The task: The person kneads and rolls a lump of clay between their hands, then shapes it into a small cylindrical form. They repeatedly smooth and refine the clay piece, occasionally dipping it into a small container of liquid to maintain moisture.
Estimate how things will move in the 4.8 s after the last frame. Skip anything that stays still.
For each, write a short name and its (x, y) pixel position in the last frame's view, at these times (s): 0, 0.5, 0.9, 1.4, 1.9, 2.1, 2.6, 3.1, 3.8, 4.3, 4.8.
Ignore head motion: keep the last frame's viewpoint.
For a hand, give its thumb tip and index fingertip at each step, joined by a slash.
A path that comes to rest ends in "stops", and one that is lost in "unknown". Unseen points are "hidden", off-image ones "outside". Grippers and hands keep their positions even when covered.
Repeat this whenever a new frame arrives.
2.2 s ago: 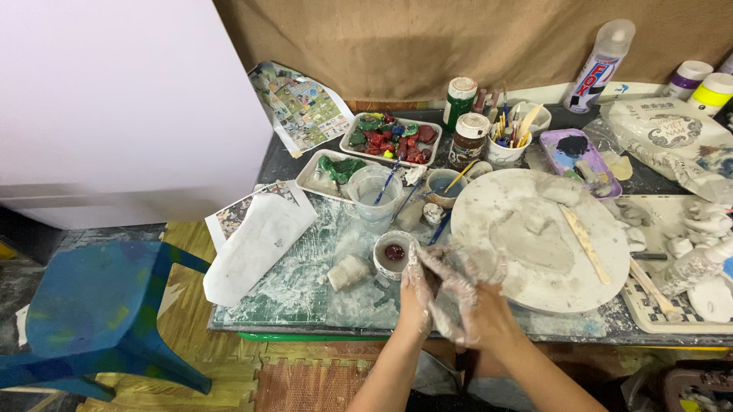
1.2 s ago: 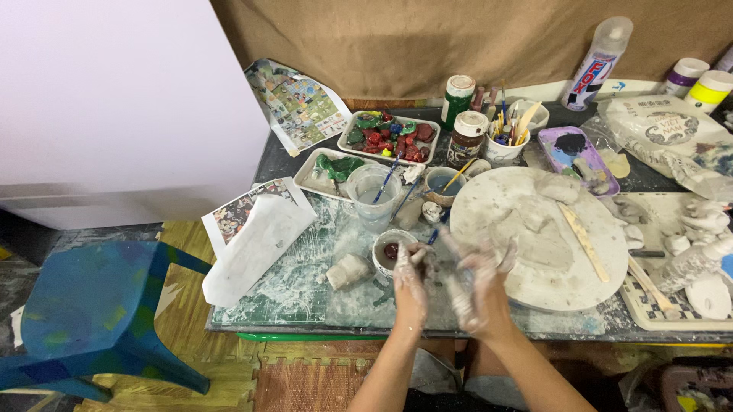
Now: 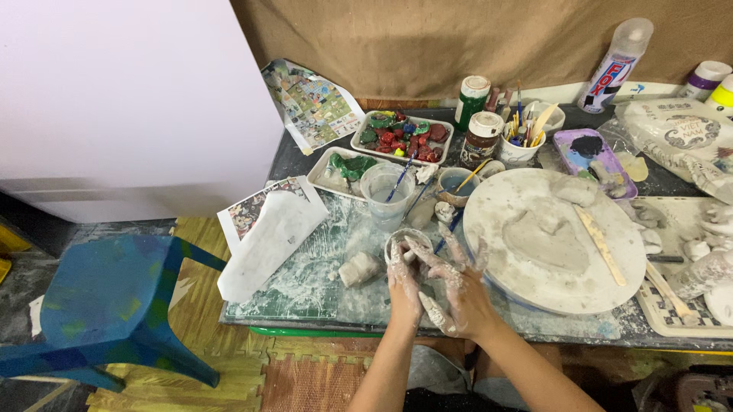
small grey clay lump: (415, 269) (416, 278) (417, 275) (436, 259) (464, 266) (464, 272) (482, 274) (504, 286) (534, 290) (554, 293) (543, 290)
left hand: (394, 255)/(412, 246) (395, 259)/(411, 244) (398, 253)/(423, 246) (424, 245)/(456, 246) (456, 256)/(476, 241) (448, 257)/(481, 243) (475, 274)/(498, 259) (503, 279)/(518, 274) (533, 286)/(535, 260) (549, 285)/(562, 272) (539, 280)/(551, 268)
right hand: (422, 298)/(429, 272) (418, 308)/(422, 277) (418, 308)/(424, 278) (475, 279)/(487, 252) (471, 284)/(468, 273) (474, 293)/(470, 274) (490, 295)/(488, 274) (513, 301)/(507, 281) (537, 321)/(534, 290) (555, 309)/(551, 293) (549, 307)/(537, 280)

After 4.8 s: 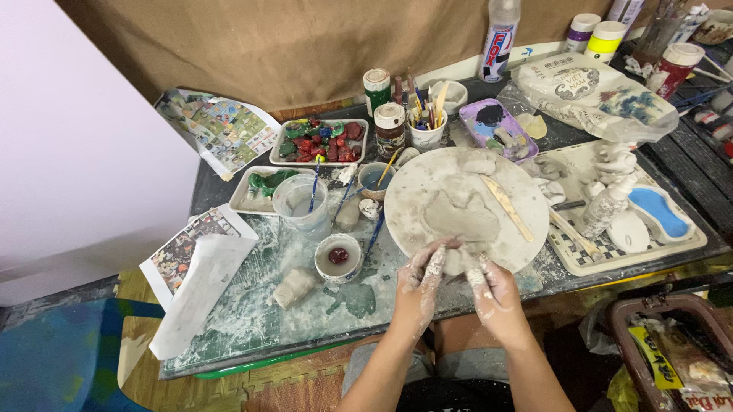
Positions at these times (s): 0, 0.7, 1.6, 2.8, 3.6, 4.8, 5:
small grey clay lump: (455, 262) (410, 263) (426, 268) (523, 205) (520, 195) (480, 191) (483, 194)
left hand: (443, 256)/(454, 241) (395, 251)/(418, 236) (415, 247)/(446, 231) (447, 233)/(438, 196) (466, 243)/(467, 195) (445, 244)/(435, 209) (455, 228)/(447, 198)
right hand: (468, 275)/(454, 253) (422, 311)/(430, 299) (441, 290)/(430, 250) (531, 224)/(548, 190) (525, 216)/(547, 181) (483, 209)/(502, 173) (486, 212)/(514, 168)

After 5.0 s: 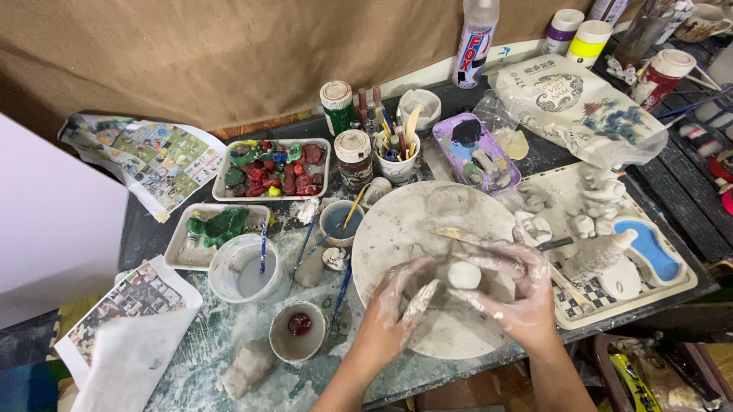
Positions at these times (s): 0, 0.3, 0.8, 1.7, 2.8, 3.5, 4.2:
small grey clay lump: (464, 275) (459, 288) (464, 291) (460, 295) (462, 280) (444, 327) (446, 306)
left hand: (431, 310)/(421, 269) (448, 305)/(450, 292) (458, 306)/(463, 287) (454, 303)/(456, 277) (455, 284)/(455, 265) (431, 325)/(426, 315) (449, 318)/(451, 307)
right hand: (468, 297)/(501, 245) (463, 317)/(486, 261) (460, 314)/(474, 261) (466, 315)/(470, 270) (479, 292)/(472, 277) (460, 348)/(464, 313) (449, 326)/(451, 288)

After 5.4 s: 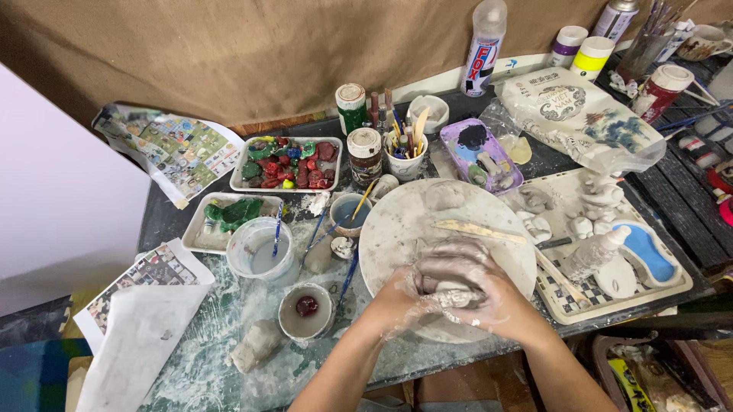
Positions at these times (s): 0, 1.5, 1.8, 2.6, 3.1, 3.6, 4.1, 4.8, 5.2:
small grey clay lump: (454, 293) (461, 287) (459, 284) (450, 291) (453, 289) (460, 304) (475, 339) stops
left hand: (451, 304)/(456, 276) (434, 293)/(417, 245) (447, 292)/(427, 231) (451, 299)/(429, 226) (452, 294)/(427, 223) (460, 316)/(437, 244) (474, 350)/(453, 265) (470, 362)/(464, 276) (478, 350)/(458, 273)
right hand: (447, 313)/(434, 268) (439, 300)/(434, 273) (438, 297)/(432, 264) (434, 305)/(427, 286) (437, 304)/(430, 273) (450, 315)/(442, 291) (464, 355)/(453, 329) (477, 353)/(451, 322) (465, 360)/(446, 328)

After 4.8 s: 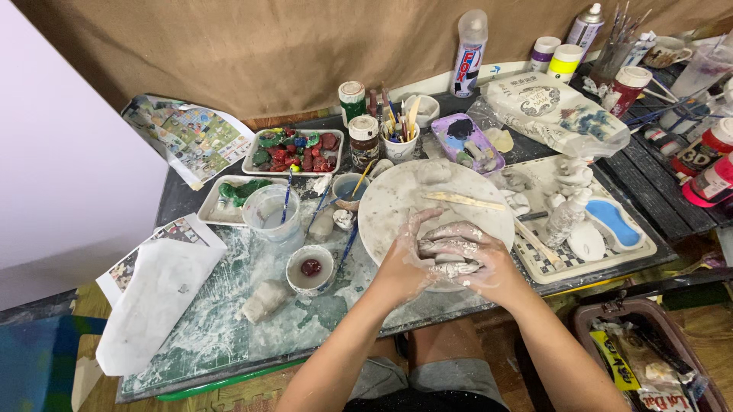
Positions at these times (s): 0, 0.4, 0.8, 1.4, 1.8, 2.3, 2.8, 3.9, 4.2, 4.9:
small grey clay lump: (450, 261) (452, 264) (454, 253) (453, 253) (455, 268) (451, 272) (453, 267) (427, 249) (435, 225) (472, 226)
flat wooden modeling knife: (465, 200) (465, 200) (465, 200) (465, 200) (465, 200) (465, 200) (465, 200) (463, 205) (476, 199) (510, 237)
left hand: (450, 275)/(445, 209) (457, 268)/(441, 209) (457, 264)/(446, 218) (460, 271)/(442, 214) (446, 278)/(442, 208) (457, 285)/(455, 221) (447, 263)/(446, 234) (422, 247)/(421, 237) (438, 232)/(440, 207) (476, 236)/(479, 217)
right hand: (457, 276)/(435, 246) (447, 281)/(430, 250) (453, 272)/(451, 242) (458, 288)/(460, 240) (480, 273)/(465, 252) (471, 275)/(459, 265) (472, 282)/(470, 251) (487, 221)/(489, 204) (505, 217)/(503, 206) (525, 268)/(529, 256)

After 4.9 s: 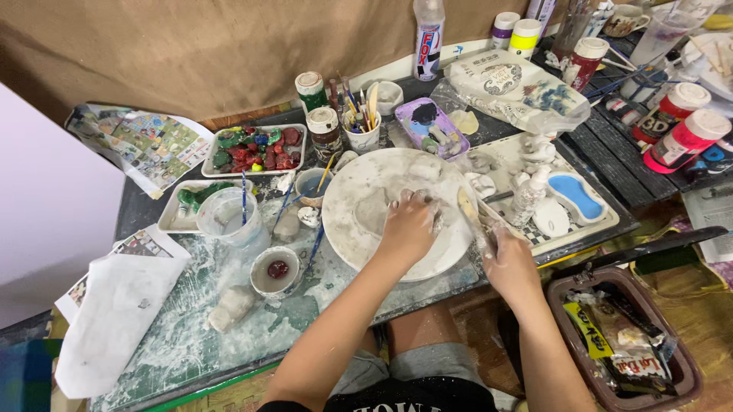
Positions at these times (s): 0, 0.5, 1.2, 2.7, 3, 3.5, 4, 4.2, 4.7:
small grey clay lump: (433, 213) (429, 219) (437, 223) (437, 217) (439, 207) (439, 249) (432, 259) (431, 265) (403, 280)
flat wooden modeling knife: (473, 220) (464, 230) (454, 228) (463, 212) (465, 204) (458, 214) stops
left hand: (438, 222)/(439, 203) (431, 260)/(431, 234) (444, 260)/(435, 233) (429, 249)/(432, 209) (428, 226)/(434, 190) (444, 262)/(437, 224) (423, 282)/(427, 251) (435, 273)/(436, 246) (405, 248)/(404, 226)
right hand: (489, 250)/(492, 238) (475, 256)/(477, 246) (465, 254)/(467, 248) (469, 226)/(471, 210) (471, 216)/(469, 194) (458, 259)/(455, 241) (444, 277)/(439, 252) (442, 276)/(438, 258) (401, 297)/(395, 278)

